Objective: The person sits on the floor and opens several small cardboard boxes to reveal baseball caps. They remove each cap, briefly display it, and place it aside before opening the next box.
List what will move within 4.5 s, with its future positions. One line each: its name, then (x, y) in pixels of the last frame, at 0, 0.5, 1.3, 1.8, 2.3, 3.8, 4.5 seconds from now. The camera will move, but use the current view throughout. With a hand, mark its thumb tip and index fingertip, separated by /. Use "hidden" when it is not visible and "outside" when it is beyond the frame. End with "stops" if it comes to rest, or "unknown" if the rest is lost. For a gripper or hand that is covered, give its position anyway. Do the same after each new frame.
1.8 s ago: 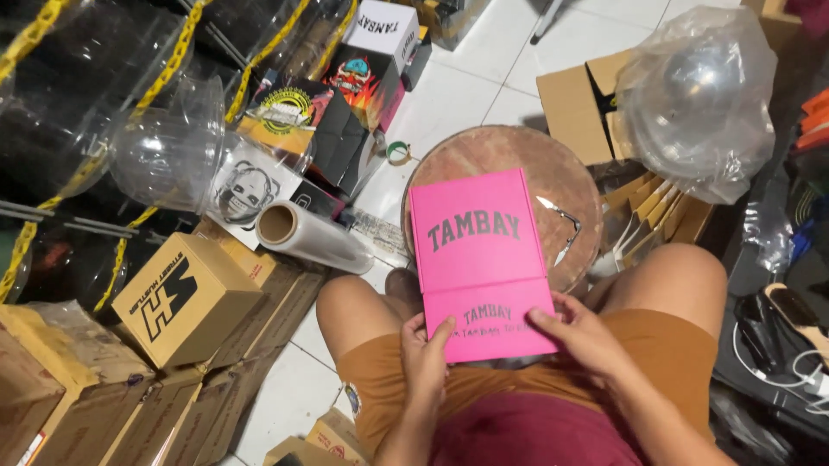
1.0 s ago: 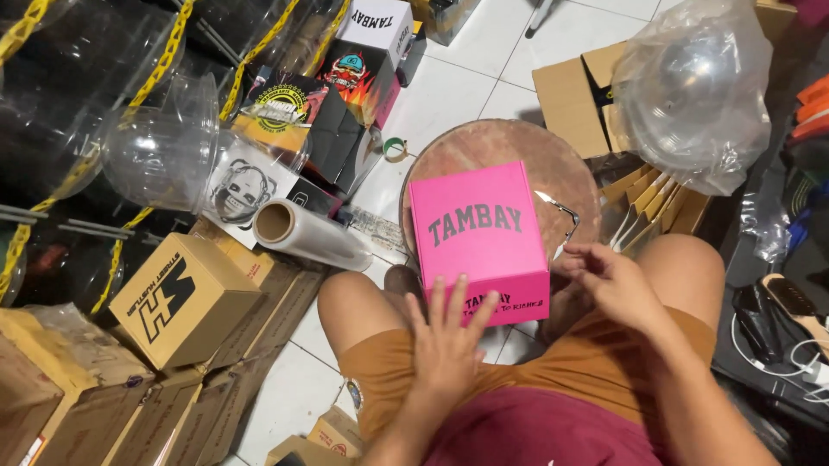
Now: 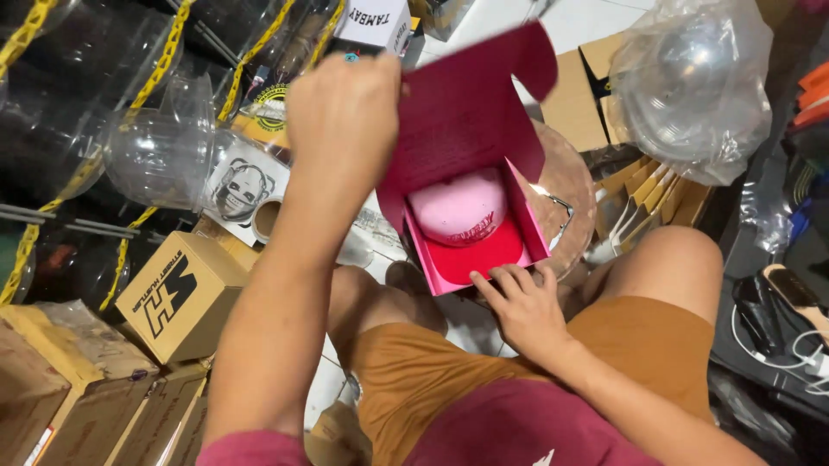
pink TAMBAY cardboard box: (469, 194) (456, 184) (447, 178) (450, 179) (452, 181) (457, 192) (461, 187)
pink cap with red brim: (466, 223) (446, 223) (445, 222) (445, 221) (455, 223) stops
left hand: (395, 76)/(379, 86) (388, 78)/(387, 77) (393, 90)/(395, 84) (367, 94)/(361, 59) (364, 148)/(386, 132) (398, 187)/(412, 182) (411, 189)/(396, 162)
right hand: (493, 299)/(476, 269) (456, 230)/(444, 181) (463, 230)/(446, 175) (455, 240)/(442, 173) (522, 153)/(517, 147) (524, 194)/(530, 183) (470, 228)/(493, 232)

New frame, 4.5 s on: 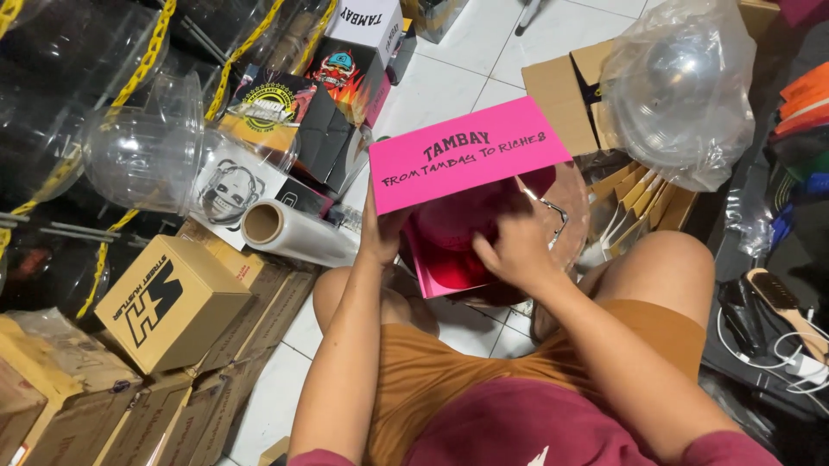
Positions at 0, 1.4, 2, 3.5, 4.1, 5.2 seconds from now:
pink TAMBAY cardboard box: (466, 194) (471, 211) (486, 245) (453, 210) (453, 210) (464, 222)
pink cap with red brim: (456, 236) (574, 286) (583, 304) (580, 194) (597, 208) outside
left hand: (415, 196)/(398, 167) (417, 225)/(406, 178) (436, 258)/(417, 211) (524, 272)/(518, 243) (562, 234)/(508, 173) (528, 275)/(503, 218)
right hand: (473, 234)/(496, 239) (648, 260)/(647, 262) (605, 296)/(598, 287) (720, 187)/(719, 171) (633, 268)/(638, 231) outside

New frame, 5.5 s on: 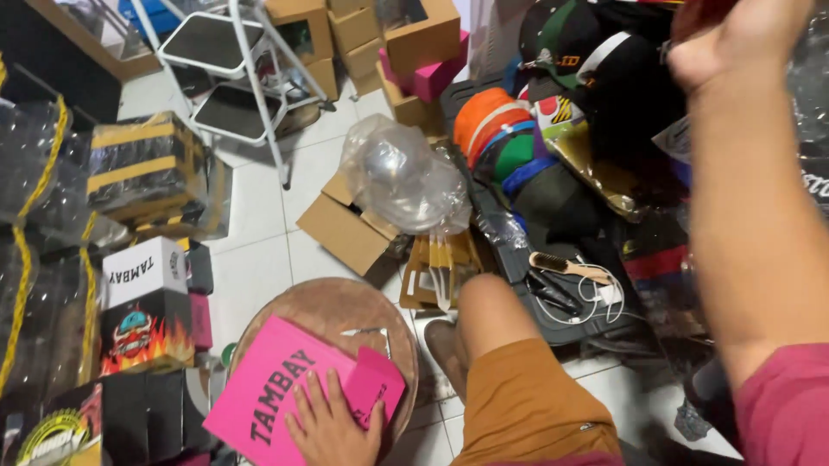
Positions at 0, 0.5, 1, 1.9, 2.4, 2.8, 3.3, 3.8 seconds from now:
pink TAMBAY cardboard box: (298, 395) (288, 398) (302, 387) (318, 371) (317, 367) (311, 361) (305, 366) (301, 374)
pink cap with red brim: (700, 13) (718, 4) hidden hidden hidden hidden hidden hidden
left hand: (378, 401)/(328, 374) (367, 414)/(320, 381) (303, 436)/(250, 431) (307, 440)/(328, 439) (302, 441)/(315, 440) (306, 441)/(307, 440) (317, 438)/(278, 428) (245, 435)/(253, 430)
right hand: outside (784, 34)/(812, 31) unknown

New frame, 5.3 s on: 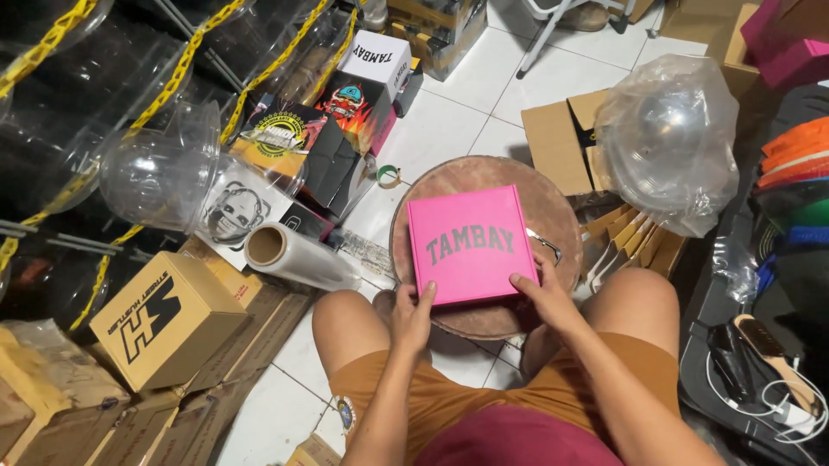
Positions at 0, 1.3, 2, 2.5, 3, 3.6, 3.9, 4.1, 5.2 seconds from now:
pink TAMBAY cardboard box: (470, 246) (456, 258) (465, 264) (489, 187) (524, 154) (158, 333) (159, 324) (156, 318) (158, 304)
brown Street Hustler cardboard box: (166, 320) (166, 320) (178, 319) (392, 339) (477, 234) (480, 242) (480, 242) (480, 242) (458, 259)
left hand: (433, 284)/(423, 291) (231, 315)/(241, 312) (189, 353)/(214, 325) (310, 384)/(312, 367) (435, 268)/(405, 258) (178, 380)/(184, 385) (172, 357)/(173, 385) (178, 347)/(189, 366) (404, 279)/(403, 254)
right hand: (516, 273)/(528, 252) (531, 280)/(516, 257) (549, 282)/(534, 271) (565, 225)/(550, 192) (637, 236)/(617, 183) (409, 300)/(410, 253) (548, 268)/(568, 247) (558, 269)/(571, 257) (508, 278)/(503, 271)

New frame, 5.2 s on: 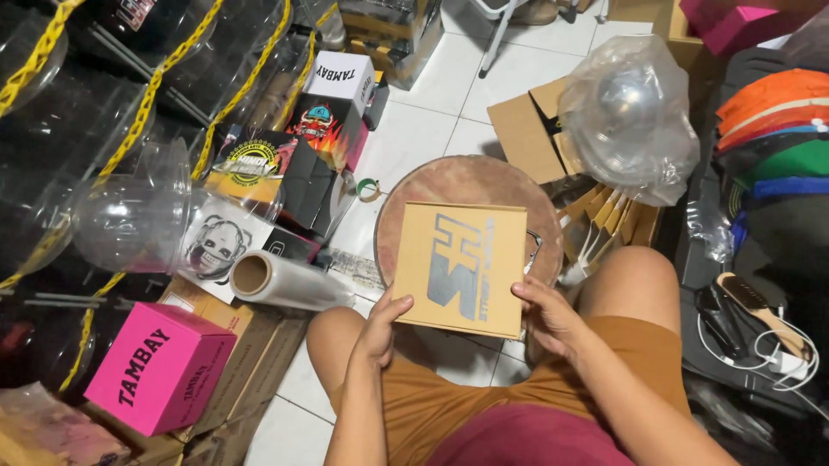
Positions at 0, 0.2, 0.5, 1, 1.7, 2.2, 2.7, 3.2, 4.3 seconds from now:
brown Street Hustler cardboard box: (460, 269) (469, 270) (467, 273) (466, 275) (465, 281) (462, 280) (468, 290) (468, 289) (452, 238)
left hand: (409, 298)/(404, 272) (417, 293)/(410, 272) (414, 285)/(411, 272) (403, 286)/(406, 278) (405, 287)/(410, 279) (398, 287)/(405, 283) (407, 291)/(413, 281) (392, 267)/(396, 261) (354, 214)/(358, 204)
right hand: (513, 283)/(507, 276) (522, 292)/(517, 289) (518, 290)/(541, 290) (497, 288)/(544, 285) (530, 284)/(511, 303) (527, 277)/(522, 286) (546, 266)/(552, 264) (542, 282)/(565, 286) (506, 220)/(499, 231)

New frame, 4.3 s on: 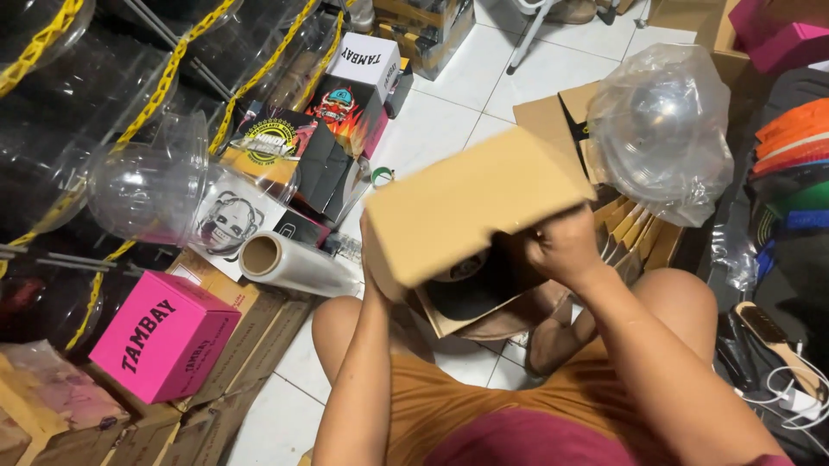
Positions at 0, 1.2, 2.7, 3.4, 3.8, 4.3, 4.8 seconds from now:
brown Street Hustler cardboard box: (477, 233) (438, 197) (444, 194) (444, 194) (444, 194) (498, 212) (479, 216)
white Raiders cap with black brim: (469, 278) (458, 251) (505, 244) (517, 239) (549, 233) outside hidden
left hand: (377, 201)/(380, 190) (371, 184)/(394, 189) (468, 283)/(465, 253) (495, 295)/(494, 263) (458, 279)/(508, 268) (525, 339)/(514, 287) (507, 340)/(496, 294)
right hand: (534, 219)/(526, 230) (460, 264)/(456, 200) (556, 149)/(566, 188) (558, 277)/(550, 267) (586, 296)/(585, 269) outside outside

